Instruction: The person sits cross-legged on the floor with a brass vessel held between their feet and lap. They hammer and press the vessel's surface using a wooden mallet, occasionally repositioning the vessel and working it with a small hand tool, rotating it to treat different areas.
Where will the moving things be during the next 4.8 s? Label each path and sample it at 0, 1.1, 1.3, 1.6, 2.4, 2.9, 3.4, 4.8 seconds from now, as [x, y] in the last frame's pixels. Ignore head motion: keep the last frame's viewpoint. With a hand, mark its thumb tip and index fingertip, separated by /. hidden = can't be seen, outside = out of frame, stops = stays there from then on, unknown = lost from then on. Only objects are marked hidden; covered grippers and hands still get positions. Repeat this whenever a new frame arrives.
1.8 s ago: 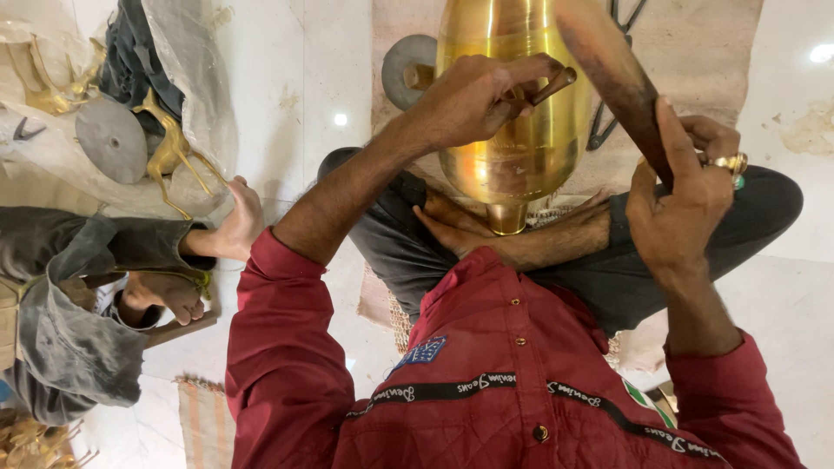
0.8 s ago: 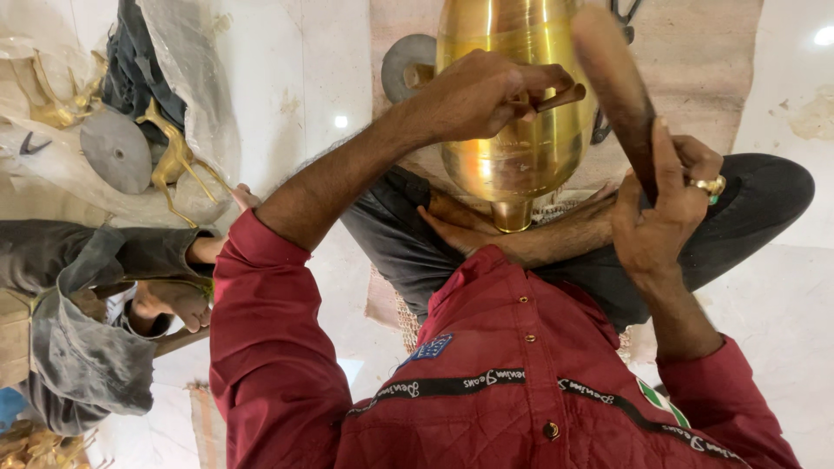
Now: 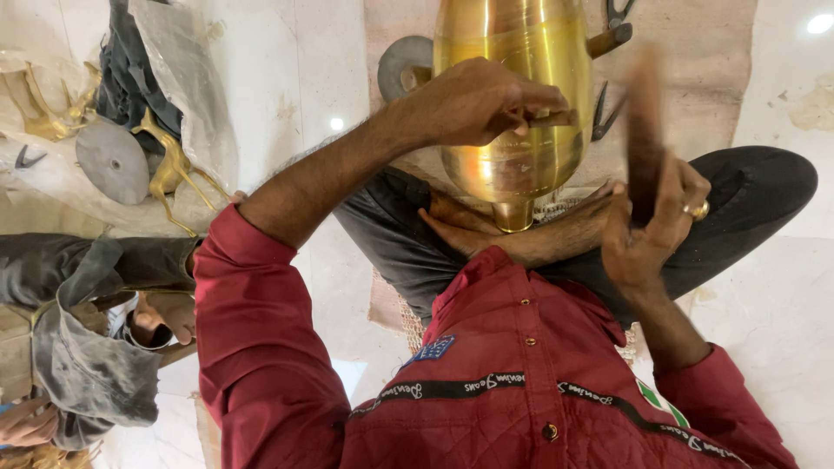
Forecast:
flat wooden mallet stick: [644, 137] [681, 149] [651, 145] [676, 164] [685, 208] [652, 140] [629, 83] [679, 30]
small metal chisel: [554, 119] [556, 123] [558, 123] [556, 128] [546, 146] [420, 12] [418, 133] [459, 40]
left hand: [537, 129]/[566, 109] [541, 125]/[576, 113] [542, 127]/[574, 111] [535, 129]/[566, 115] [525, 145]/[557, 136] [435, 30]/outside [422, 140]/[439, 135] [471, 49]/[456, 25]
right hand: [636, 196]/[651, 176] [632, 202]/[680, 176] [629, 208]/[676, 177] [620, 211]/[657, 184] [615, 221]/[668, 206] [610, 194]/[630, 174] [600, 106]/[594, 100] [677, 112]/[713, 46]

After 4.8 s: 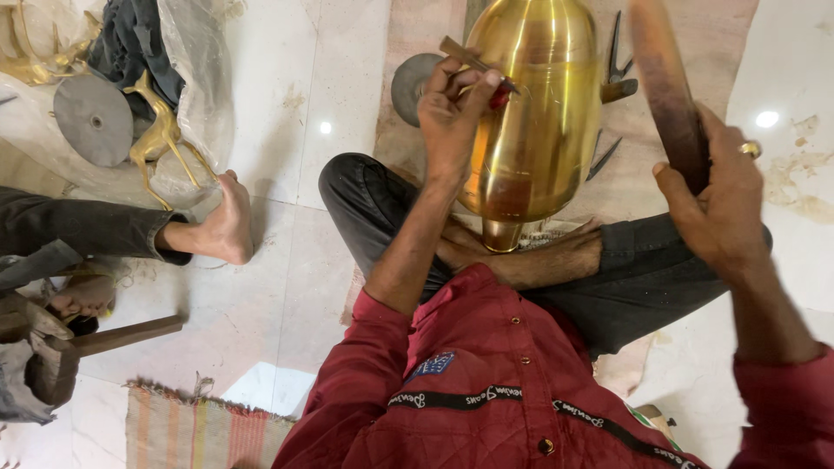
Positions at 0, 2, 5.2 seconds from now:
flat wooden mallet stick: [670, 94] [453, 31] hidden
small metal chisel: [476, 65] [480, 81] [495, 61]
left hand: [485, 75]/[474, 51] [502, 88]/[475, 69] [505, 81]/[481, 43]
right hand: [660, 165]/[697, 113] [544, 29]/[484, 1] unknown

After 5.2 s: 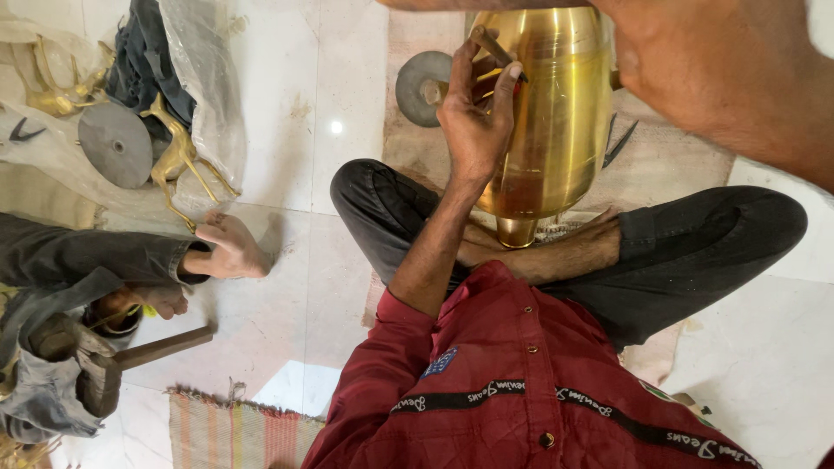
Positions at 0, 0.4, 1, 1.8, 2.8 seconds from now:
flat wooden mallet stick: hidden [491, 5] [520, 15] [524, 16] [535, 10]
left hand: [511, 73]/[483, 36] [510, 71]/[480, 35] [518, 74]/[495, 31] [517, 77]/[495, 33] [516, 73]/[499, 27]

